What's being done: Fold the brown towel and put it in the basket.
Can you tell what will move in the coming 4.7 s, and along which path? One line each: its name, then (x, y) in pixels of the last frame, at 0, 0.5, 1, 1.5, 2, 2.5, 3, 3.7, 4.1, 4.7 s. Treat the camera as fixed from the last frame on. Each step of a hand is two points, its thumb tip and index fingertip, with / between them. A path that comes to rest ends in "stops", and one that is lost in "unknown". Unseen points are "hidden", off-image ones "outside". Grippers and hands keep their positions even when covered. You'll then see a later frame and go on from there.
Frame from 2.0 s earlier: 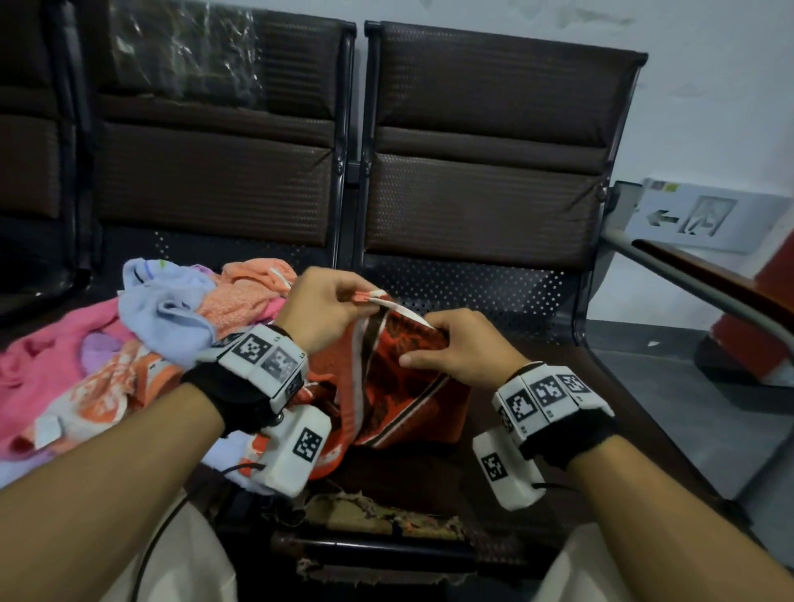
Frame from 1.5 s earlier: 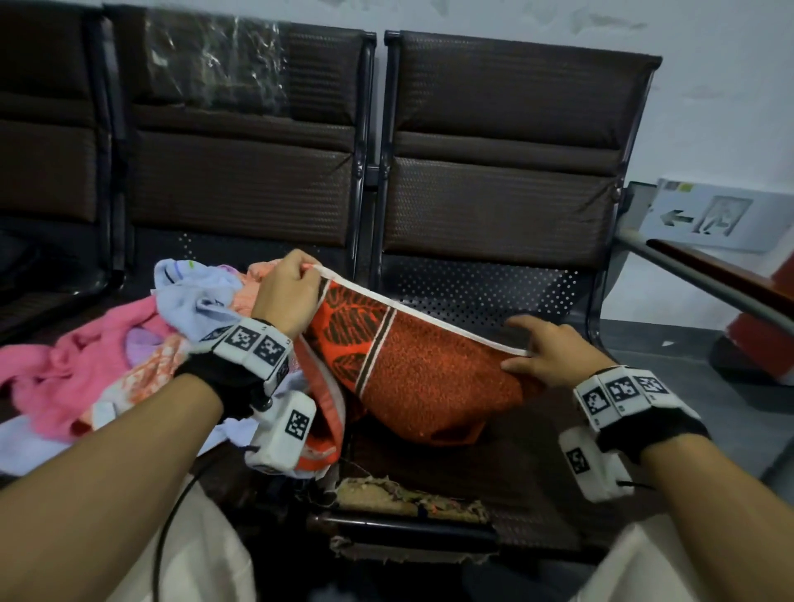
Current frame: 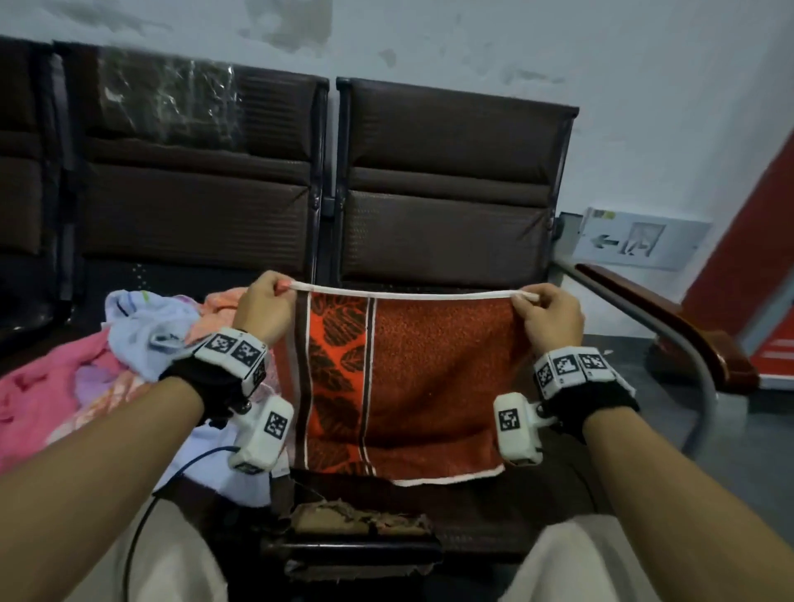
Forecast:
rust-brown towel with white trim: (403, 382) (391, 407) (386, 424) (383, 421) (383, 424) (379, 400) (408, 372) (428, 329) (441, 340) (435, 496)
left hand: (289, 289)/(296, 286) (323, 316)/(333, 327) (368, 347)/(374, 343) (371, 348)/(382, 347) (355, 359)/(372, 353) (326, 317)/(338, 312) (340, 256)/(354, 254) (359, 183)/(372, 176) (375, 261)/(393, 252) (379, 453)/(385, 440)
right hand: (513, 295)/(515, 294) (437, 331)/(432, 332) (392, 361)/(388, 359) (374, 355)/(383, 360) (397, 390)/(418, 390) (412, 341)/(418, 335) (459, 282)/(451, 264) (501, 190)/(502, 193) (504, 288)/(523, 291) (481, 436)/(492, 439)

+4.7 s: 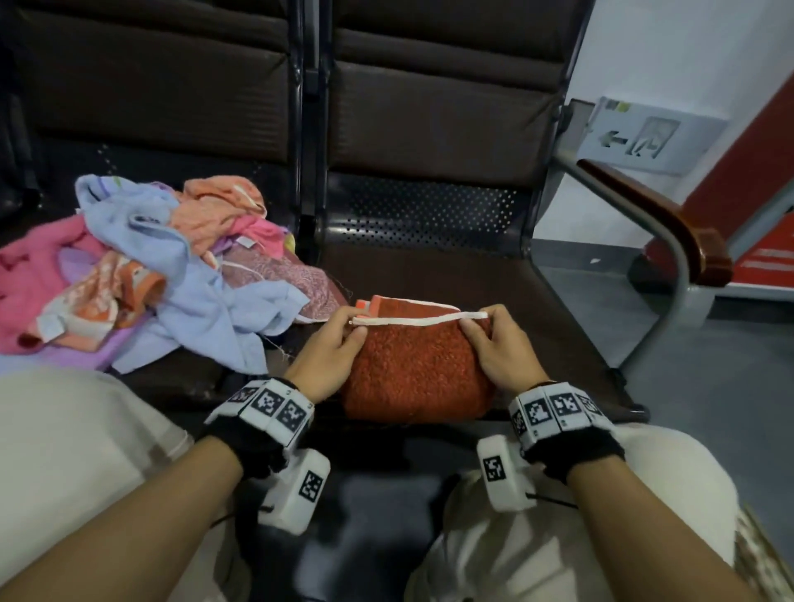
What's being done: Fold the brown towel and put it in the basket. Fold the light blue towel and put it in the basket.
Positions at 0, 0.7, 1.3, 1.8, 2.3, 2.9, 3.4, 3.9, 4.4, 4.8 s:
rust-brown towel with white trim: (417, 366) (411, 342) (413, 345) (417, 321) (407, 325) (557, 256) outside (688, 601) (648, 578) (648, 578)
left hand: (366, 328)/(372, 318) (378, 320)/(370, 281) (365, 380)/(387, 346) (372, 303)/(371, 302) (366, 309)/(372, 290) (534, 280)/(539, 249) outside (664, 579)/(654, 568) (653, 524)/(655, 521) (610, 326)/(619, 331)
right hand: (462, 317)/(472, 321) (434, 331)/(443, 322) (454, 378)/(441, 361) (452, 325)/(460, 311) (433, 311)/(457, 321) (590, 238)/(614, 201) outside outside/(741, 584) (701, 575)/(691, 559) (632, 364)/(621, 358)

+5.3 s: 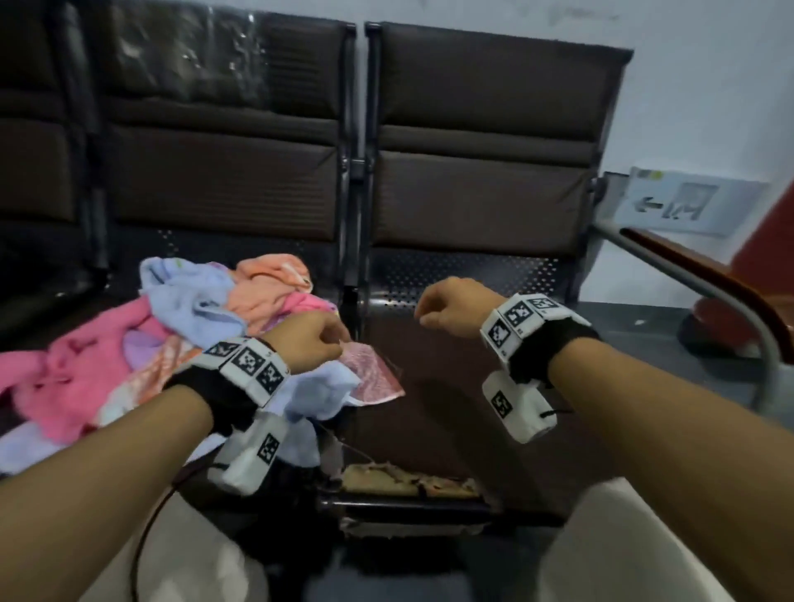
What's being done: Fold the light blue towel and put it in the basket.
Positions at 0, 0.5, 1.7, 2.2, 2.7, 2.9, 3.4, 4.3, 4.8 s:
light blue towel: (211, 325) (249, 374) (392, 361) (425, 346) (447, 361) (462, 373) (432, 350) (422, 351) (436, 338)
left hand: (338, 348)/(348, 342) (224, 351)/(245, 335) (389, 295)/(368, 317) (366, 304)/(362, 304) (411, 279)/(414, 295) (453, 341)/(447, 312) (416, 272)/(422, 280) (430, 296)/(435, 302) (410, 335)/(410, 335)
right hand: (420, 321)/(413, 320) (311, 373)/(312, 374) (412, 344)/(409, 322) (483, 263)/(472, 275) (515, 265)/(509, 294) (470, 305)/(460, 311) (467, 353)/(473, 352) (432, 313)/(430, 305) (500, 263)/(487, 279)

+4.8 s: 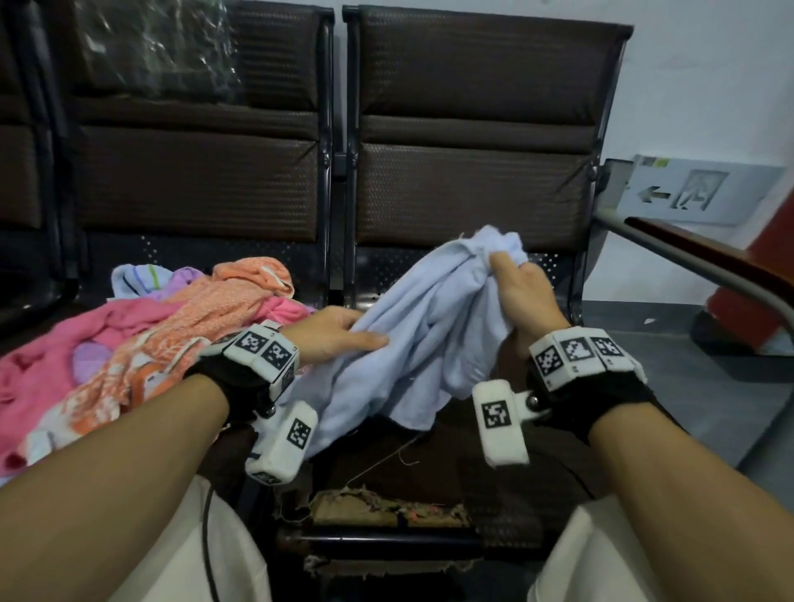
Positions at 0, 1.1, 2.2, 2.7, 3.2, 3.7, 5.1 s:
light blue towel: (409, 341) (398, 367) (392, 377) (393, 382) (402, 386) (389, 372) (387, 380)
left hand: (388, 339)/(389, 339) (394, 328)/(375, 322) (365, 302)/(376, 299) (397, 307)/(399, 308) (409, 315)/(408, 312) (378, 284)/(381, 282) (340, 296)/(358, 302)
right hand: (489, 254)/(474, 273) (446, 309)/(442, 317) (419, 328)/(421, 325) (405, 321)/(418, 304) (404, 324)/(422, 312) (417, 317)/(413, 321) (465, 389)/(500, 384)

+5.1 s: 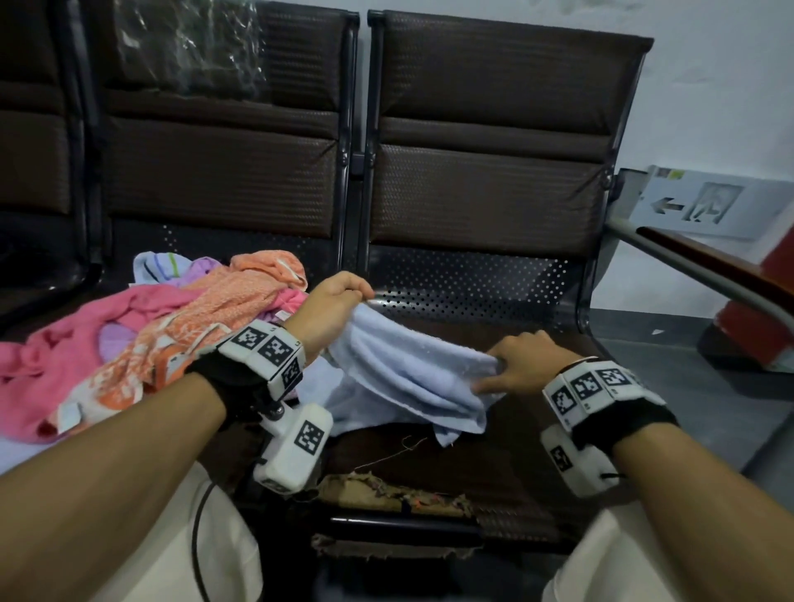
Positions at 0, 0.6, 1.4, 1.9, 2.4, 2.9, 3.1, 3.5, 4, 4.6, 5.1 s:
light blue towel: (397, 372) (413, 367) (389, 383) (404, 381) (404, 384) (411, 373) (406, 370) (409, 365) (427, 349) (471, 330) (438, 397)
left hand: (356, 290)/(373, 296) (346, 321)/(333, 329) (355, 324)/(355, 333) (334, 348)/(333, 338) (337, 340)/(310, 346) (312, 311)/(318, 316) (320, 313)/(320, 315) (322, 314)/(302, 327) (329, 273)/(335, 288) (290, 131)/(294, 136) (332, 246)/(341, 249)
right hand: (472, 385)/(506, 382) (520, 334)/(529, 312) (468, 367)/(473, 373) (548, 344)/(518, 346) (536, 413)/(536, 392) (555, 338)/(555, 334) (553, 326)/(545, 324) (539, 309)/(543, 314) (580, 267)/(568, 277) (702, 128)/(674, 151) (564, 281)/(553, 268)

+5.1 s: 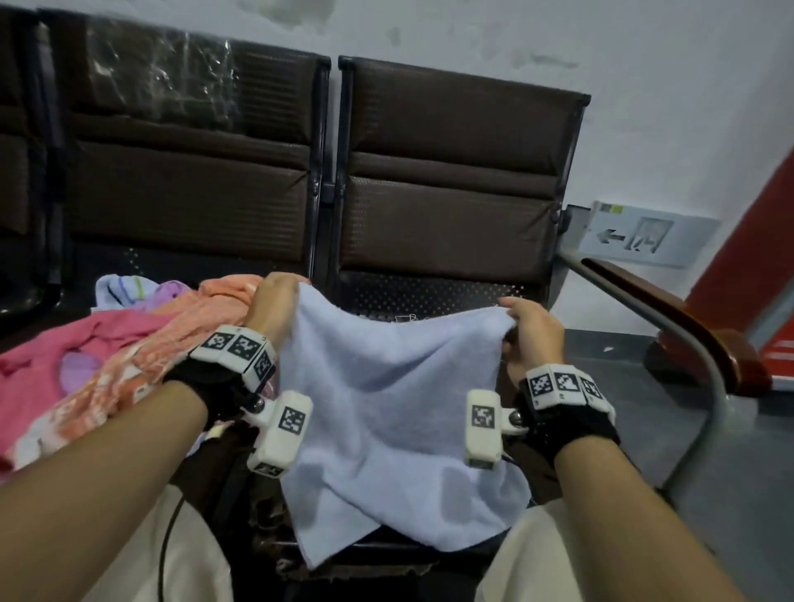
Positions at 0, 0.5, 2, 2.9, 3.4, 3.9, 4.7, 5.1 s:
light blue towel: (397, 422) (388, 451) (379, 445) (379, 431) (407, 340) (422, 375) (412, 426) (403, 433)
left hand: (301, 283)/(309, 284) (349, 338)/(355, 331) (338, 344)/(358, 336) (319, 310)/(329, 314) (346, 169)/(357, 175) (362, 325)/(384, 319) (375, 352)/(383, 353) (374, 406)/(384, 383)
right hand: (507, 316)/(497, 305) (402, 355)/(402, 353) (416, 370)/(408, 344) (434, 323)/(439, 334) (470, 188)/(481, 196) (461, 350)/(479, 351) (453, 374)/(457, 378) (429, 463)/(434, 439)

